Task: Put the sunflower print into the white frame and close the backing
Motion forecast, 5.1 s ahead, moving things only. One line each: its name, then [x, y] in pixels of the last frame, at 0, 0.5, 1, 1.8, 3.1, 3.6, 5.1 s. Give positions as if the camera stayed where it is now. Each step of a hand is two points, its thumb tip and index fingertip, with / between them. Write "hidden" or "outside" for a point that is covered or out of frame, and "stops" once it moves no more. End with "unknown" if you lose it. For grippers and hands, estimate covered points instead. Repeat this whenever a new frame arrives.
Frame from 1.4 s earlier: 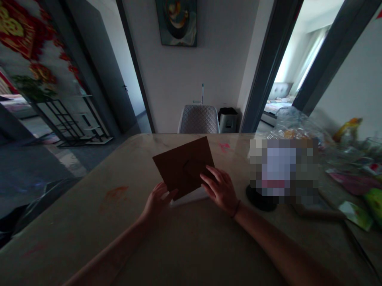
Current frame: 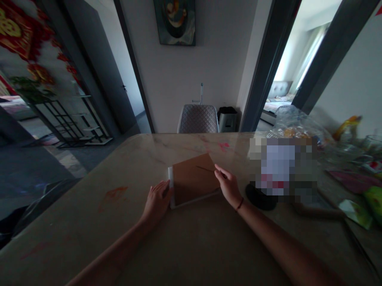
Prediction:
white picture frame with sunflower print: [192, 184] [192, 184] [193, 184] [192, 184] [192, 182] [192, 182] [195, 171]
brown backing board with stand: [195, 179] [194, 180] [193, 182] [192, 183] [191, 181] [192, 181] [195, 169]
left hand: [171, 189]/[172, 182] [173, 188]/[172, 182] [175, 190]/[173, 181] [173, 190]/[174, 181] [183, 197]/[179, 184] [180, 193]/[180, 185] [168, 193]/[172, 173]
right hand: [217, 170]/[215, 165] [213, 172]/[212, 168] [211, 174]/[209, 169] [210, 177]/[208, 173] [210, 181]/[209, 174] [213, 177]/[214, 171] [215, 186]/[208, 165]

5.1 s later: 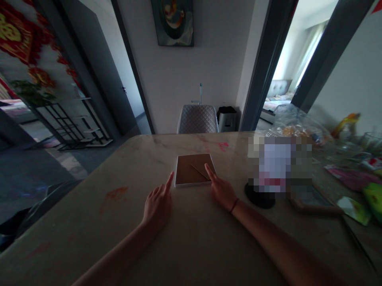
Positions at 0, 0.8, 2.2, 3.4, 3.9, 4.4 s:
white picture frame with sunflower print: [195, 171] [205, 167] [194, 169] [195, 175] stops
brown backing board with stand: [195, 169] [205, 166] [182, 187] hidden hidden hidden
left hand: [168, 193]/[171, 173] [184, 205]/[191, 194] [168, 185]/[169, 175] [178, 193]/[176, 182] [150, 177]/[153, 198] [163, 181]/[162, 184]
right hand: [215, 185]/[207, 165] [219, 173]/[228, 159] [204, 187]/[196, 174] [198, 191]/[194, 183] [227, 163]/[227, 184] [223, 165]/[222, 179]

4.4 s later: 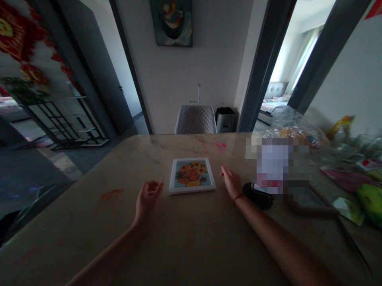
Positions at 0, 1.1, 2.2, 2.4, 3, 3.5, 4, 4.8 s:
white picture frame with sunflower print: [192, 175] [190, 171] [186, 169] [187, 168] [189, 164] [184, 175] [186, 175] [174, 167]
brown backing board with stand: hidden hidden hidden hidden hidden hidden [171, 202] [174, 168]
left hand: [160, 183]/[159, 186] [172, 190]/[170, 184] [167, 186]/[165, 181] [168, 186]/[163, 179] [175, 196]/[179, 181] [166, 196]/[179, 186] [168, 195]/[178, 185] [167, 187]/[168, 182]
right hand: [221, 166]/[220, 180] [207, 180]/[210, 172] [206, 184]/[209, 179] [205, 183]/[209, 179] [207, 179]/[209, 177] [202, 183]/[203, 182] [210, 170]/[203, 176] [203, 180]/[203, 181]

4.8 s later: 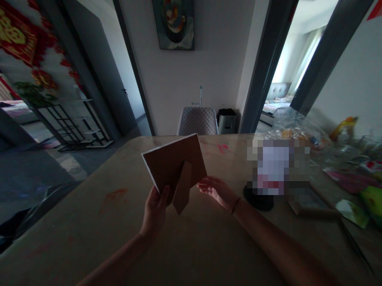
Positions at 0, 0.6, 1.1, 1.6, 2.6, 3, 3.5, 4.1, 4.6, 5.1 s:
white picture frame with sunflower print: [175, 168] [180, 171] [190, 180] [193, 180] [193, 178] [194, 178] [197, 180] stops
brown backing board with stand: [175, 168] [180, 171] [190, 180] [193, 180] [193, 178] [194, 178] [197, 180] stops
left hand: [170, 186]/[170, 182] [177, 192]/[178, 188] [161, 181]/[168, 187] [170, 186]/[171, 198] [181, 197]/[173, 185] [181, 198]/[176, 183] stops
right hand: [204, 181]/[204, 181] [210, 175]/[213, 176] [218, 170]/[217, 171] unknown

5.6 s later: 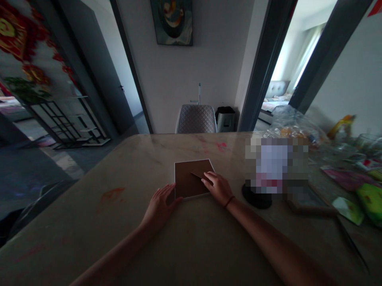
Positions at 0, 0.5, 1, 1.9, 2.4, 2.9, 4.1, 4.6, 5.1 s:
white picture frame with sunflower print: [195, 179] [195, 179] [195, 179] [185, 184] [184, 185] [183, 186] [191, 183] [195, 179] [195, 180]
brown backing board with stand: [195, 179] [195, 179] [195, 179] [185, 184] [184, 185] [183, 186] [191, 182] [194, 178] [193, 179]
left hand: [181, 197]/[176, 184] [181, 197]/[176, 184] [181, 197]/[176, 185] [168, 186]/[172, 190] [166, 187]/[171, 190] [168, 188]/[171, 191] [175, 198]/[171, 180] [179, 200]/[178, 186] [177, 199]/[180, 187]
right hand: [203, 180]/[202, 173] [203, 180]/[202, 173] [203, 181]/[203, 174] [198, 186]/[196, 177] [198, 186]/[196, 177] [197, 187]/[195, 179] [201, 182]/[200, 177] [203, 180]/[201, 176] [202, 183]/[199, 179]

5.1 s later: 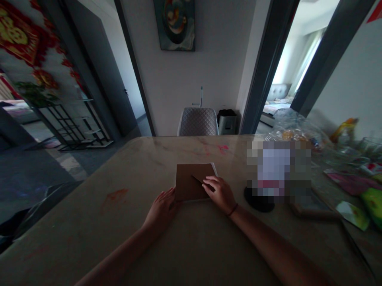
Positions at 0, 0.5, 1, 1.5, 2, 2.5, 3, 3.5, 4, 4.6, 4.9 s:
white picture frame with sunflower print: [197, 182] [197, 182] [197, 181] [189, 181] [184, 179] [185, 179] [185, 179] [185, 179] [187, 178] [192, 180] [192, 183]
brown backing board with stand: [195, 181] [195, 180] [209, 164] [219, 159] [219, 166] [217, 164] [217, 166] [219, 165] [229, 165] stops
left hand: [180, 201]/[182, 189] [180, 201]/[184, 192] [181, 201]/[181, 191] [177, 199]/[168, 188] [173, 196]/[164, 187] [174, 197]/[164, 187] [174, 197]/[166, 187] [174, 197]/[165, 188] [173, 199]/[168, 188] [174, 196]/[174, 199] [175, 196]/[175, 191]
right hand: [204, 185]/[202, 182] [206, 182]/[203, 179] [217, 173]/[215, 171] [226, 170]/[222, 170] [227, 172]/[224, 172] [222, 171]/[224, 169] [216, 182]/[211, 173] [216, 181]/[212, 174] [221, 179]/[219, 174] [209, 184]/[207, 186] [208, 184]/[206, 181]

